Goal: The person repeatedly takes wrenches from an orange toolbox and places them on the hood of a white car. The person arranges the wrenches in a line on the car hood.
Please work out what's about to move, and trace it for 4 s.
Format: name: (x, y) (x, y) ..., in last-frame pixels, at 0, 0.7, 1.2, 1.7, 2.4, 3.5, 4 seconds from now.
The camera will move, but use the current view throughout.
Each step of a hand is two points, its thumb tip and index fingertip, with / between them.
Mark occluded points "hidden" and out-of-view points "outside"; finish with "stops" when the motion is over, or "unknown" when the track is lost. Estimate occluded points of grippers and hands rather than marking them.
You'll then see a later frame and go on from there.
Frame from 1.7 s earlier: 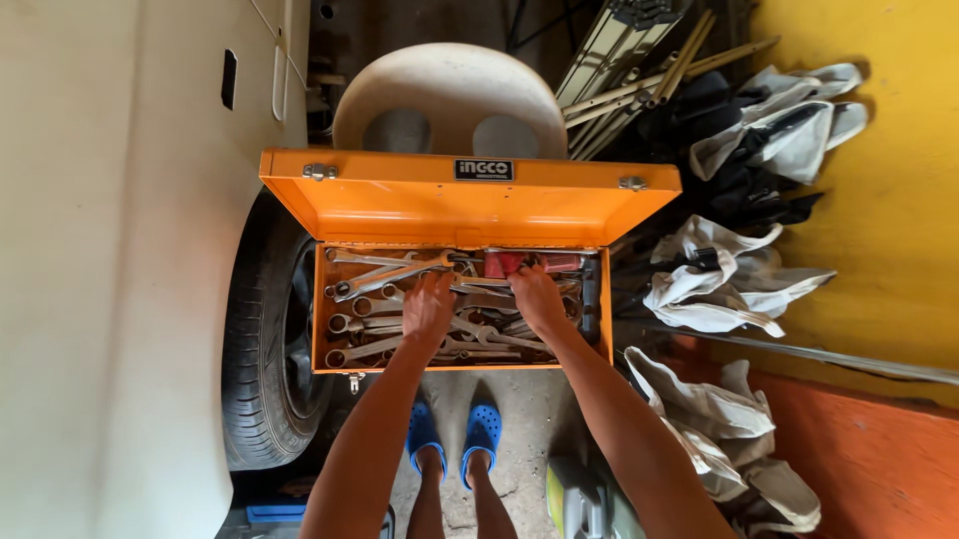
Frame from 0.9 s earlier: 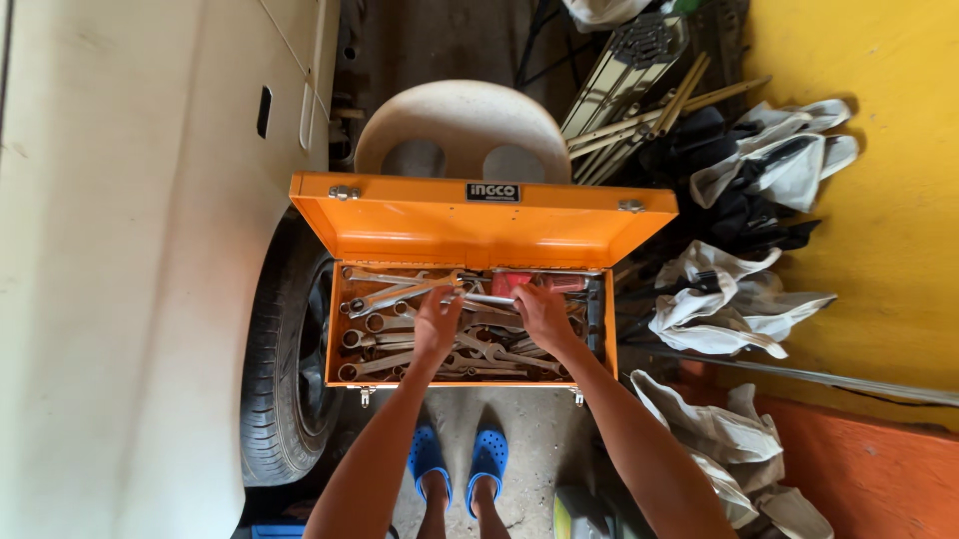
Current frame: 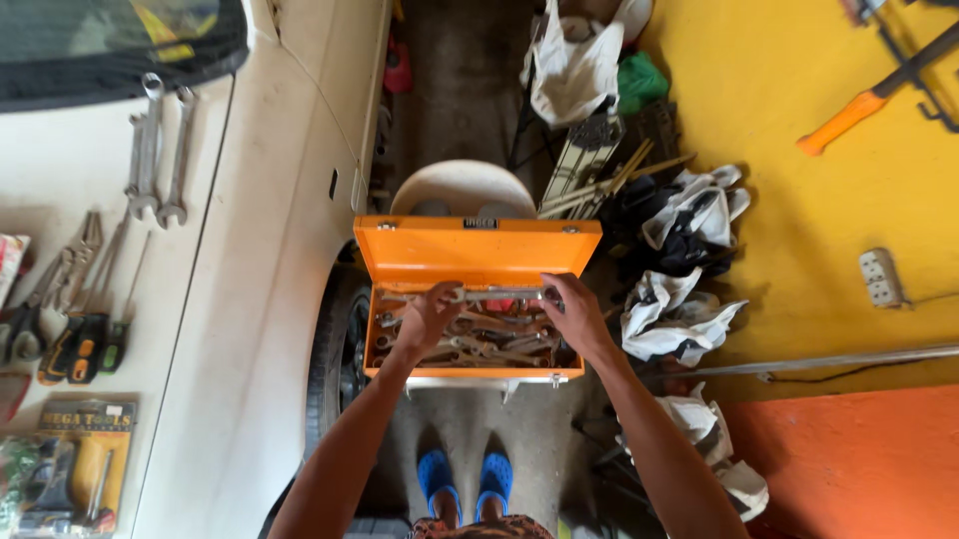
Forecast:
short silver ratcheting wrench: (502, 295) (489, 297) (476, 299) (490, 306) (477, 304) (285, 269) (153, 203)
left hand: (465, 303)/(456, 283) (450, 298)/(440, 277) (434, 297)/(427, 275) (453, 318)/(443, 304) (435, 300)/(429, 286) (286, 300)/(273, 280) (183, 254)/(162, 238)
right hand: (540, 300)/(544, 274) (537, 289)/(532, 280) (529, 292)/(525, 280) (538, 273)/(536, 258) (526, 284)/(523, 291) (364, 244)/(354, 223) (231, 173)/(206, 156)

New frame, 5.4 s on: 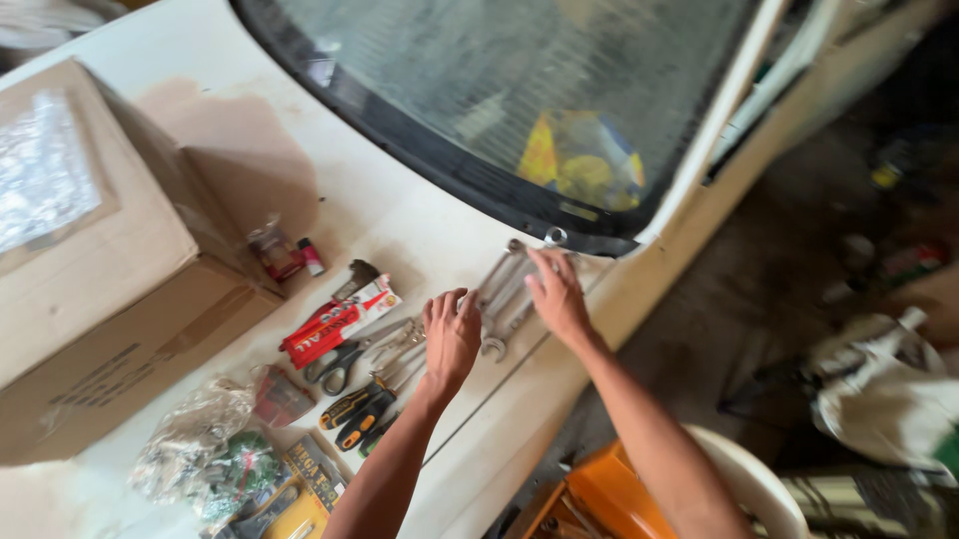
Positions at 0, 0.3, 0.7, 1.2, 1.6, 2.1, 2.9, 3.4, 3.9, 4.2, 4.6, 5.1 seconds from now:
long silver combination wrench: hidden hidden hidden hidden hidden outside outside outside (693, 538) outside outside outside
left hand: (477, 315)/(475, 292) (531, 321)/(532, 301) (618, 398)/(620, 360) outside/(735, 490) outside/(669, 505) outside/(660, 501) outside (629, 519)/(627, 521) (630, 506)/(629, 516) (631, 510)/(629, 514) (636, 514)/(635, 512) outside/(640, 535)
right hand: (531, 280)/(533, 250) (542, 324)/(539, 308) (632, 400)/(612, 374) (731, 525)/(696, 489) outside outside outside outside outside outside outside outside

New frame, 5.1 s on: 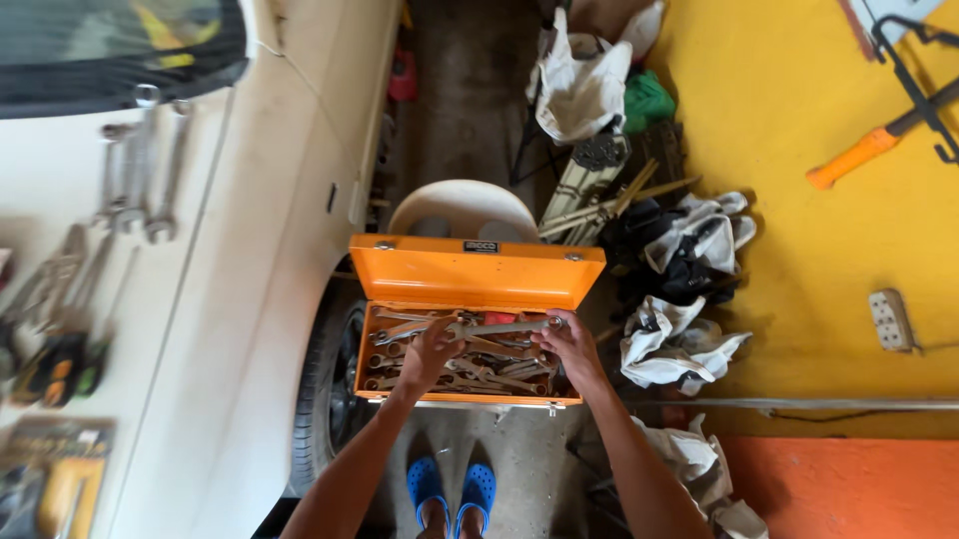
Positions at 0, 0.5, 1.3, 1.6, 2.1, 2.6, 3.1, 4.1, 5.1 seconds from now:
long silver combination wrench: (506, 326) (469, 333) (307, 282) (192, 233) (117, 180) (118, 173) (131, 178) (47, 151) (47, 151)
left hand: (462, 343)/(455, 320) (426, 339)/(416, 312) (306, 323)/(289, 298) (217, 291)/(196, 270) (153, 250)/(129, 233) (161, 237)/(137, 225) (162, 237)/(140, 227) (338, 244)/(352, 239) (460, 280)/(468, 255)
right hand: (544, 330)/(545, 314) (524, 314)/(523, 295) (401, 242)/(400, 223) (295, 192)/(294, 171) (204, 141)/(201, 127) (192, 138)/(191, 127) (204, 152)/(197, 135) (368, 272)/(365, 262) (478, 286)/(472, 272)

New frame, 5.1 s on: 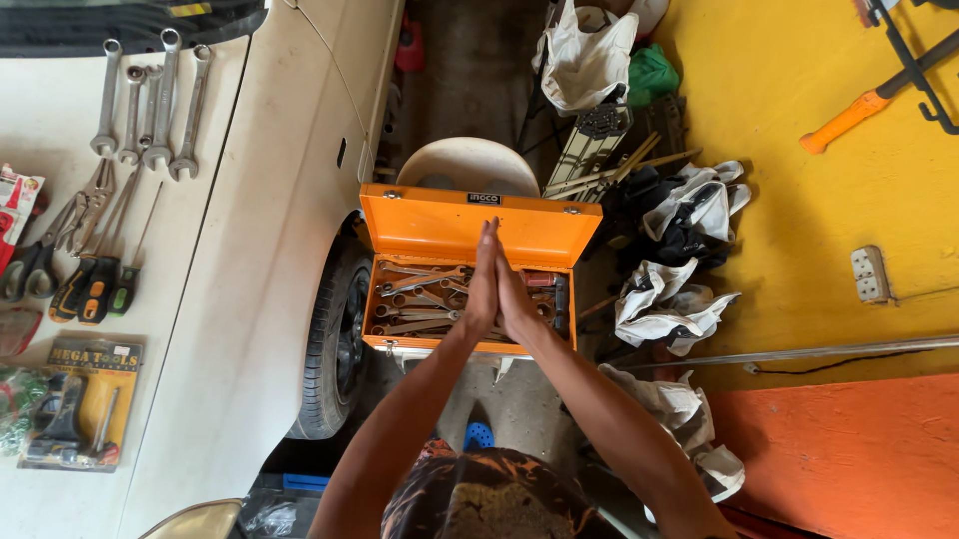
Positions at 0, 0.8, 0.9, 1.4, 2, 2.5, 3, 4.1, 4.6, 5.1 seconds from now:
large silver ratcheting wrench: (420, 280) (420, 280) (420, 280) (420, 280) (420, 280) (422, 279) (425, 285) (402, 274) (389, 259) (307, 225)
left hand: (486, 242)/(491, 222) (443, 253)/(448, 247) (441, 260)/(446, 254) (422, 296)/(427, 294) (401, 314)/(406, 311) (412, 299)/(412, 289) (412, 304)/(411, 293) (374, 274)/(378, 274) (353, 253)/(358, 254) (294, 237)/(296, 242)
right hand: (500, 250)/(492, 239) (524, 274)/(519, 266) (526, 283)/(523, 273) (487, 321)/(486, 314) (455, 321)/(454, 321) (442, 283)/(439, 278) (447, 289)/(445, 278) (444, 270)/(438, 260) (430, 255)/(423, 245) (366, 216)/(360, 208)

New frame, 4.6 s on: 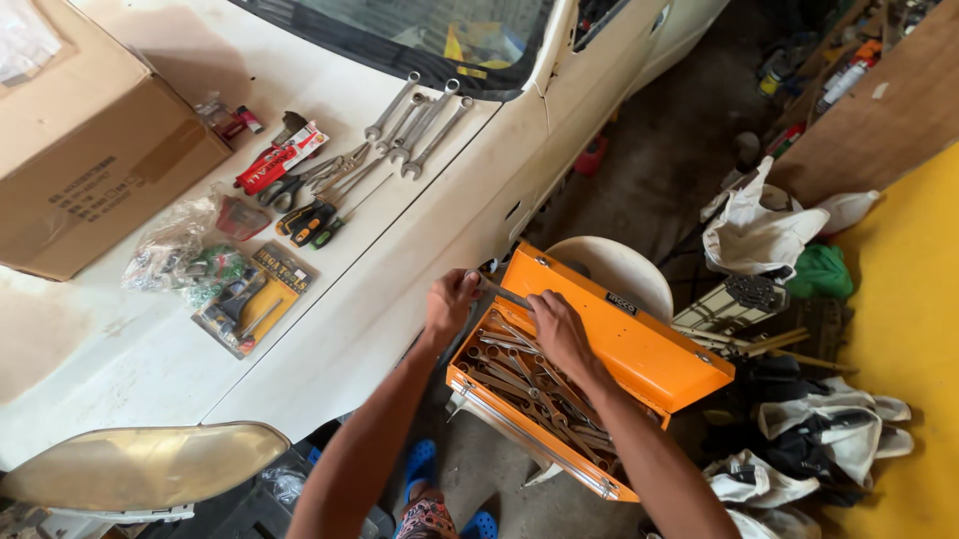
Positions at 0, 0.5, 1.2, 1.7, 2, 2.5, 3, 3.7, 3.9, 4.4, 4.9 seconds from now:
large silver ratcheting wrench: (506, 295) (464, 239) (392, 145) (375, 105) (374, 103) (372, 105) (367, 77) stops
left hand: (475, 275)/(476, 279) (439, 240)/(436, 245) (384, 171)/(378, 168) (367, 143)/(365, 136) (372, 145)/(367, 140) (369, 145)/(363, 133) (392, 139)/(377, 114) (473, 176)/(472, 145) (502, 198)/(502, 166) (539, 271)/(536, 235) (530, 302)/(529, 269)
right hand: (535, 309)/(532, 297) (503, 252)/(500, 243) (443, 153)/(426, 144) (408, 105)/(401, 102) (402, 100)/(394, 101) (403, 107)/(395, 109) (404, 133)/(410, 102) (508, 208)/(539, 184) (545, 245)/(580, 223) (621, 337)/(656, 318) (607, 365)/(637, 347)

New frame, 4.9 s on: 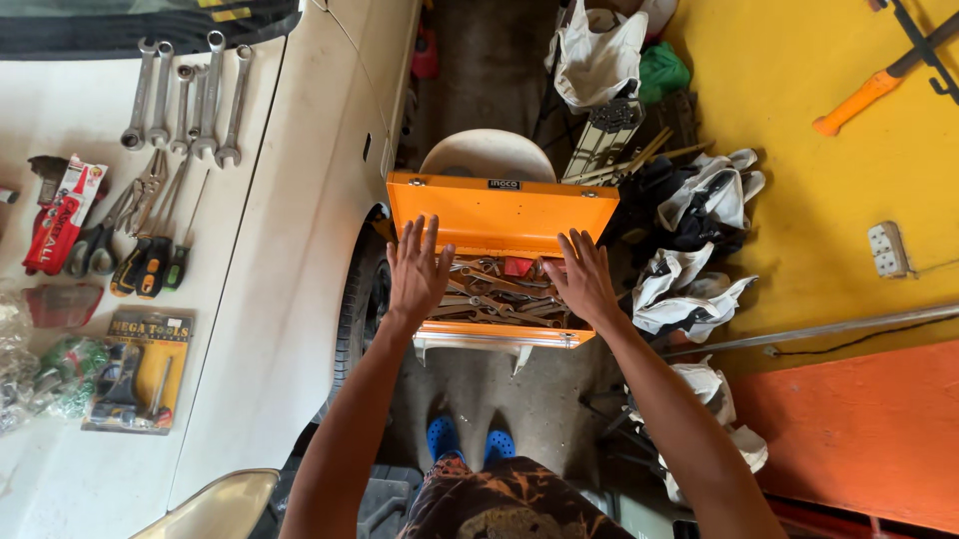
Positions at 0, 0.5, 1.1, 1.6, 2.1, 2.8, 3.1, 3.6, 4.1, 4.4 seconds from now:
dull steel combination wrench: hidden hidden (442, 307) (448, 312) (446, 315) (484, 293) (489, 276) (429, 238) (295, 174) (250, 150)
left hand: (450, 247)/(433, 217) (449, 252)/(441, 232) (414, 305)/(418, 304) (426, 322)/(429, 322) (418, 321)/(420, 323) (460, 299)/(458, 286) (459, 296)/(457, 280) (402, 269)/(395, 262) (278, 210)/(273, 206) (242, 184)/(232, 177)
right hand: (546, 264)/(564, 234) (540, 289)/(537, 263) (497, 318)/(493, 310) (475, 305)/(478, 299) (485, 315)/(482, 313) (519, 298)/(516, 298) (526, 265)/(524, 259) (463, 216)/(463, 213) (324, 143)/(322, 134) (273, 115)/(271, 105)

